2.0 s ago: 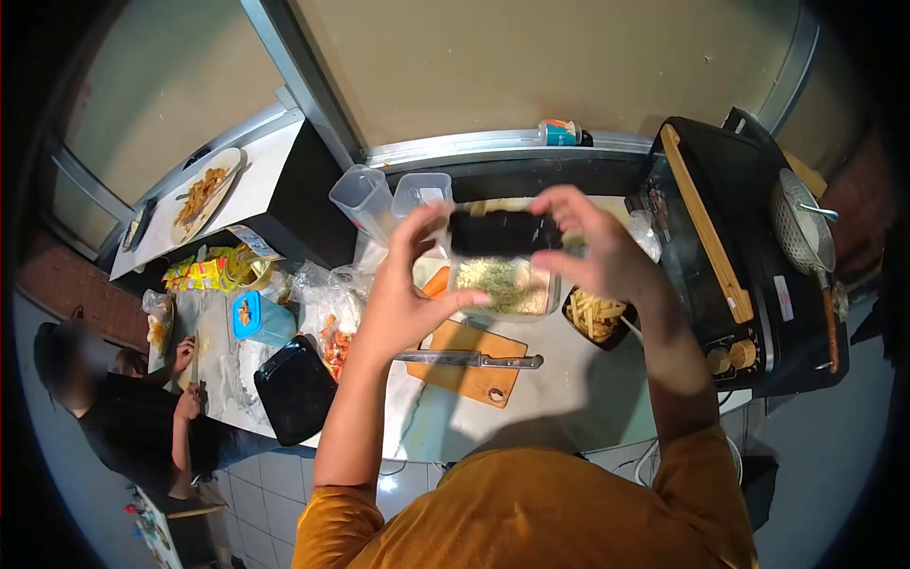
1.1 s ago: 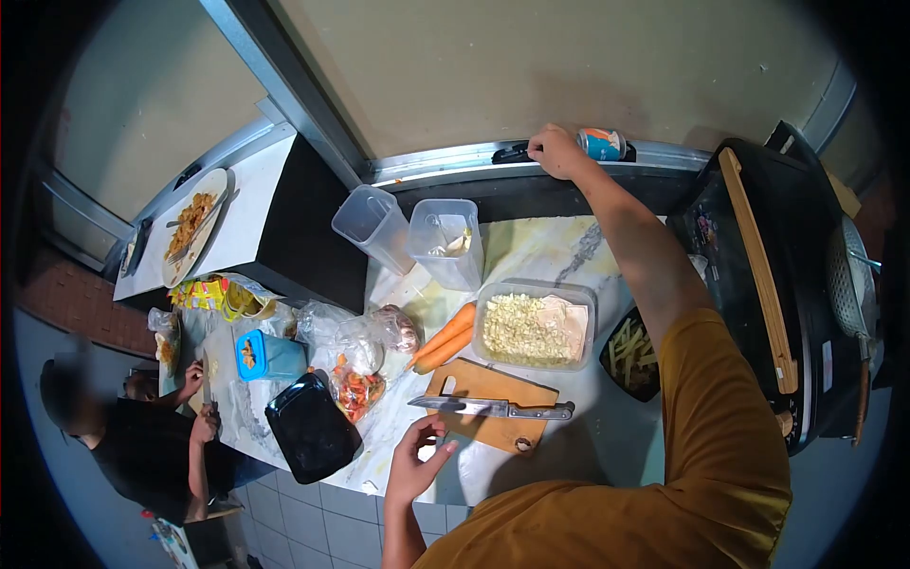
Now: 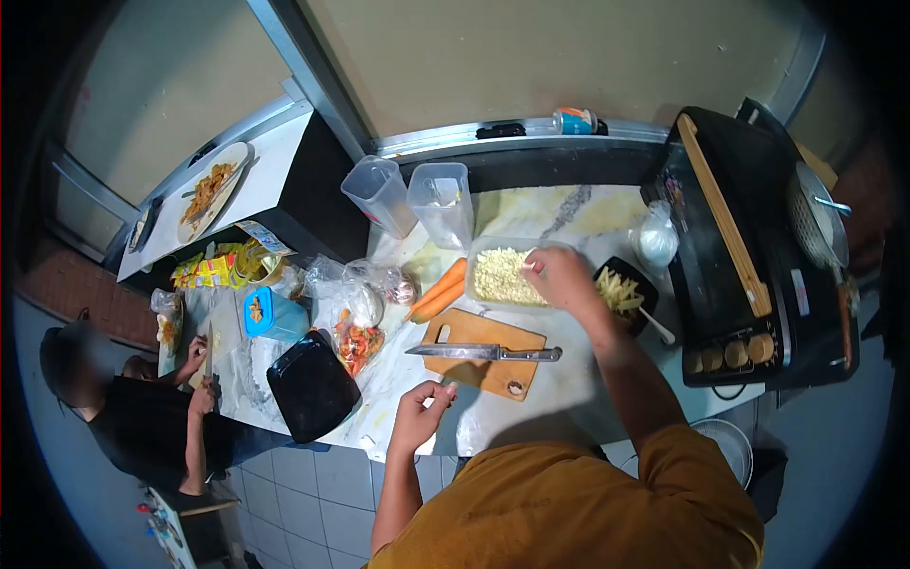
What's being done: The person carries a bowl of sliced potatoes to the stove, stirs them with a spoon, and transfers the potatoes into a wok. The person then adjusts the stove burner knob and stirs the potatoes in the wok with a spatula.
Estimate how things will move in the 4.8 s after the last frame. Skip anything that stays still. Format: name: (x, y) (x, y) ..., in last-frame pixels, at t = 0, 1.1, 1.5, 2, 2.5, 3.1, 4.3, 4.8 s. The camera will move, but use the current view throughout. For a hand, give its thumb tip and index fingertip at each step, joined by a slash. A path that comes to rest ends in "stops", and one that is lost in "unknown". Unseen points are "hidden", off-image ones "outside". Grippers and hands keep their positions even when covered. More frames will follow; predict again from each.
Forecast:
metal spoon: (650, 319) (650, 319) (650, 319) (650, 319) (650, 319) (650, 319) (641, 300) (656, 299)
left hand: (451, 391)/(451, 400) (475, 412)/(473, 405) (496, 405)/(493, 399) (499, 406)/(494, 402) (482, 336)/(476, 329) (481, 297)/(474, 291) (479, 337)/(475, 335) (485, 363)/(482, 362)
right hand: (528, 269)/(534, 267) (588, 368)/(591, 360) (637, 360)/(639, 371) (635, 334)/(622, 347) (599, 318)/(591, 320) (593, 316)/(595, 320) (669, 303)/(661, 300) (682, 300)/(675, 297)

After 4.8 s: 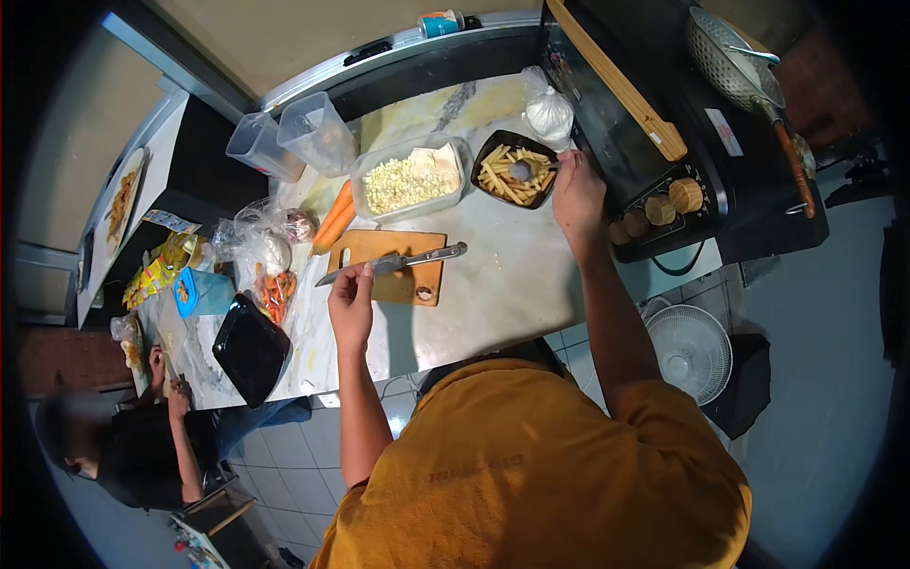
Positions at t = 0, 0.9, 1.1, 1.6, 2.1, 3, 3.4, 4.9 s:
black square bowl of sliced potatoes: (516, 169) (516, 169) (516, 169) (516, 169) (516, 169) (516, 169) (516, 169) (452, 283)
metal spoon: (546, 165) (556, 161) (571, 158) (563, 157) (545, 150) (553, 160) (560, 167) (524, 272)
left hand: (368, 269)/(369, 271) (370, 279)/(373, 280) (374, 276)/(376, 278) (381, 266)/(381, 265) (374, 267)/(375, 266) (385, 274)/(382, 271) (386, 287)/(383, 285) (391, 304)/(405, 288)
right hand: (571, 158)/(565, 158) (574, 161)/(573, 156) (585, 161)/(584, 156) (580, 137)/(578, 141) (556, 136)/(556, 137) (575, 157)/(570, 156) (552, 186)/(560, 182) (478, 324)/(468, 310)

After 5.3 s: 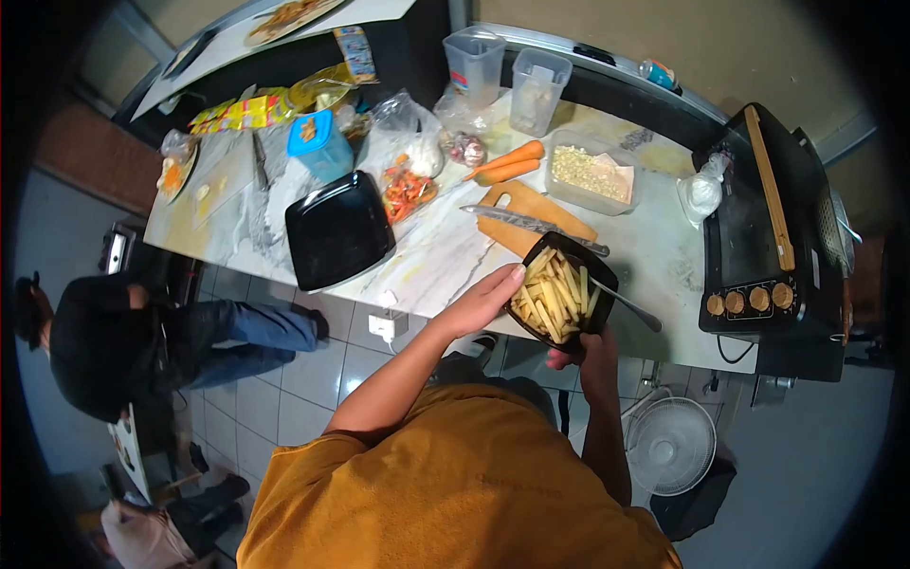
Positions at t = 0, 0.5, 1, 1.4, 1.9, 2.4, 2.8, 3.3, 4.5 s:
black square bowl of sliced potatoes: (560, 293) (509, 433) (442, 492) (359, 502) (274, 514) (278, 526) (308, 537) (348, 542) outside
metal spoon: (621, 299) (578, 394) (506, 445) (422, 460) (320, 490) (321, 502) (362, 512) (406, 507) outside
left hand: (520, 270)/(527, 269) (463, 435)/(484, 417) (394, 491)/(420, 468) (316, 500)/(348, 484) (240, 508)/(265, 498) (251, 520)/(272, 511) (278, 529)/(303, 521) (314, 535)/(339, 525) outside
right hand: (587, 333)/(577, 317) (547, 457)/(534, 440) (483, 512)/(468, 496) (399, 521)/(384, 504) (304, 532)/(298, 518) (306, 547)/(299, 534) (339, 555)/(336, 544) (383, 553)/(382, 545) outside

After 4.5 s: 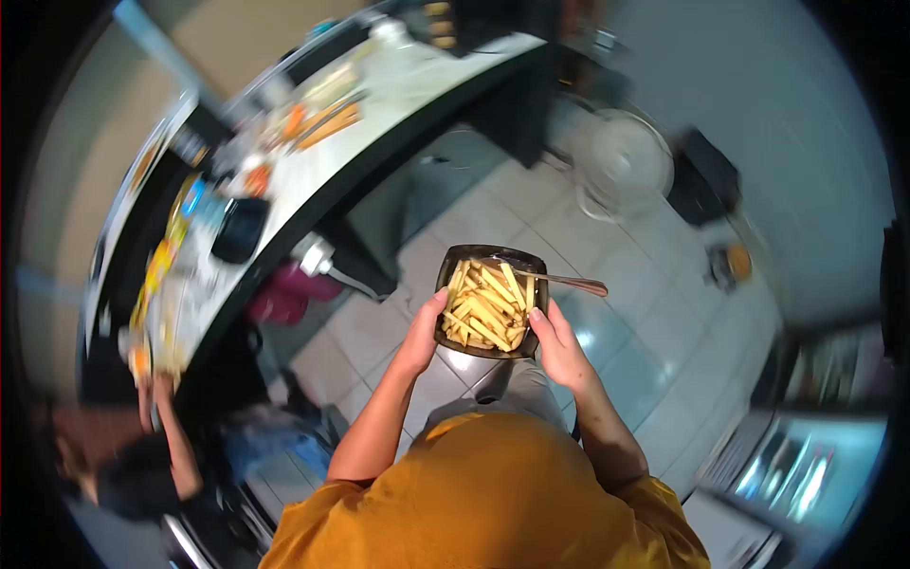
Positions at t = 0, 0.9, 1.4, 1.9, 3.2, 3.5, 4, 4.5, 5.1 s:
black square bowl of sliced potatoes: (491, 302) (694, 554) outside hidden outside stops
metal spoon: (557, 279) outside outside hidden outside outside outside stops
left hand: (438, 290)/(466, 293) (725, 529)/(705, 540) outside unknown
right hand: (536, 310)/(526, 289) outside unknown

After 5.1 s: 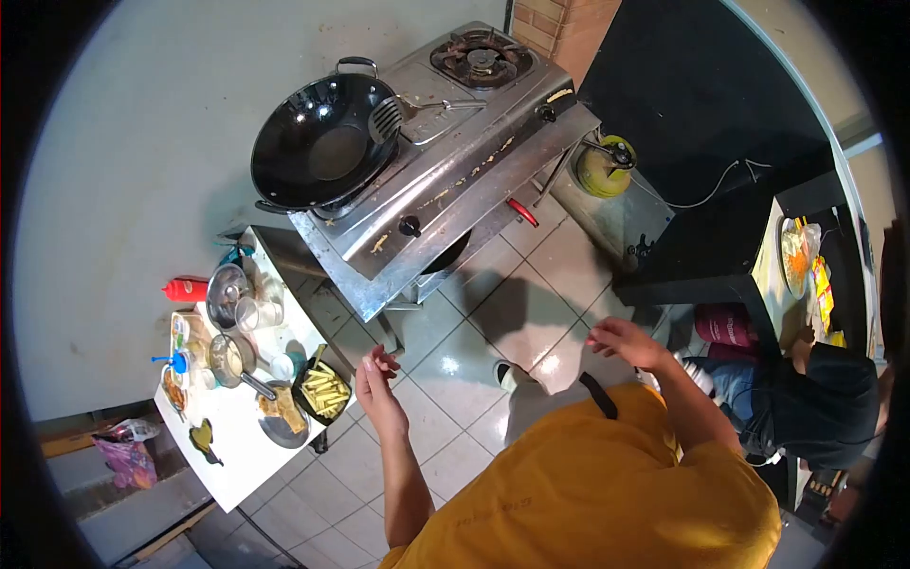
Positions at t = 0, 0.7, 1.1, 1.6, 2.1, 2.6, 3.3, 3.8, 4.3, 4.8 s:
slotted metal spatula: (418, 110) (418, 110) (418, 110) (418, 110) (418, 110) (418, 110) (418, 110) (418, 110) (420, 108) (384, 71)
left hand: (366, 361)/(382, 348) (400, 296)/(415, 286) (440, 151)/(443, 154) (417, 136)/(419, 135) (434, 238)/(437, 235) (413, 256)/(417, 250) (393, 239)/(393, 230) (412, 122)/(420, 126) (285, 175)/(306, 176) (262, 193)/(261, 210)
right hand: (597, 332)/(593, 336) (634, 301)/(629, 307) (566, 146)/(563, 145) (507, 115)/(504, 111) (550, 226)/(549, 224) (591, 241)/(592, 246) (532, 185)/(532, 188) (518, 102)/(520, 102) (450, 113)/(445, 100) (432, 98)/(435, 88)

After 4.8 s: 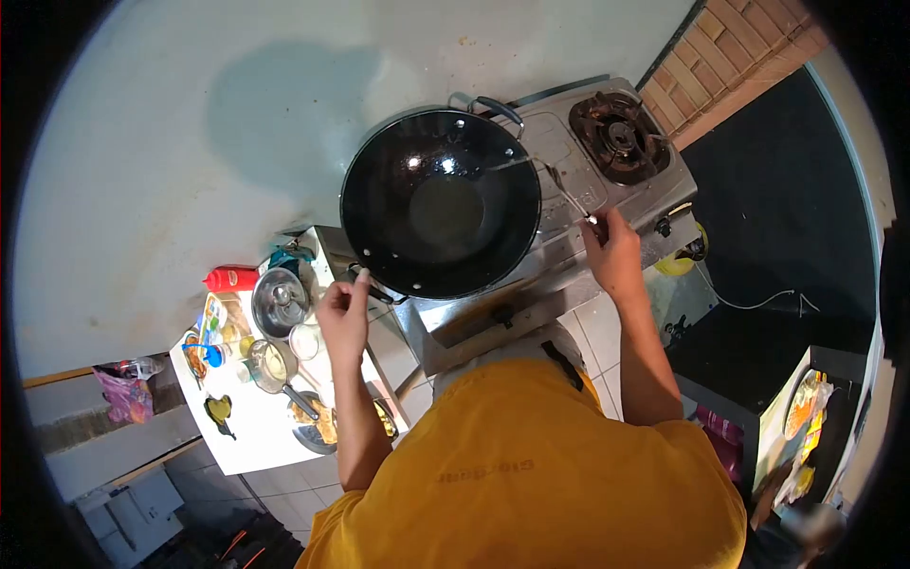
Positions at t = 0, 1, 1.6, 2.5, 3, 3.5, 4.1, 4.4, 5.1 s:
slotted metal spatula: (549, 171) (466, 135) (474, 160) (505, 153) (512, 155) (506, 172) (483, 162) (510, 168) (581, 200)
left hand: (363, 276)/(359, 296) (348, 315)/(350, 328) (330, 339)/(339, 347) (327, 345)/(337, 353) (348, 338)/(356, 347) (357, 345)/(365, 352) (356, 353)/(366, 363) (353, 357)/(366, 361) (358, 301)/(369, 307)
right hand: (589, 228)/(595, 215) (514, 144)/(504, 126) (510, 151)/(490, 141) (539, 149)/(541, 149) (557, 155)/(553, 156) (535, 166)/(536, 167) (524, 160)/(521, 161) (560, 170)/(550, 163) (598, 241)/(609, 240)

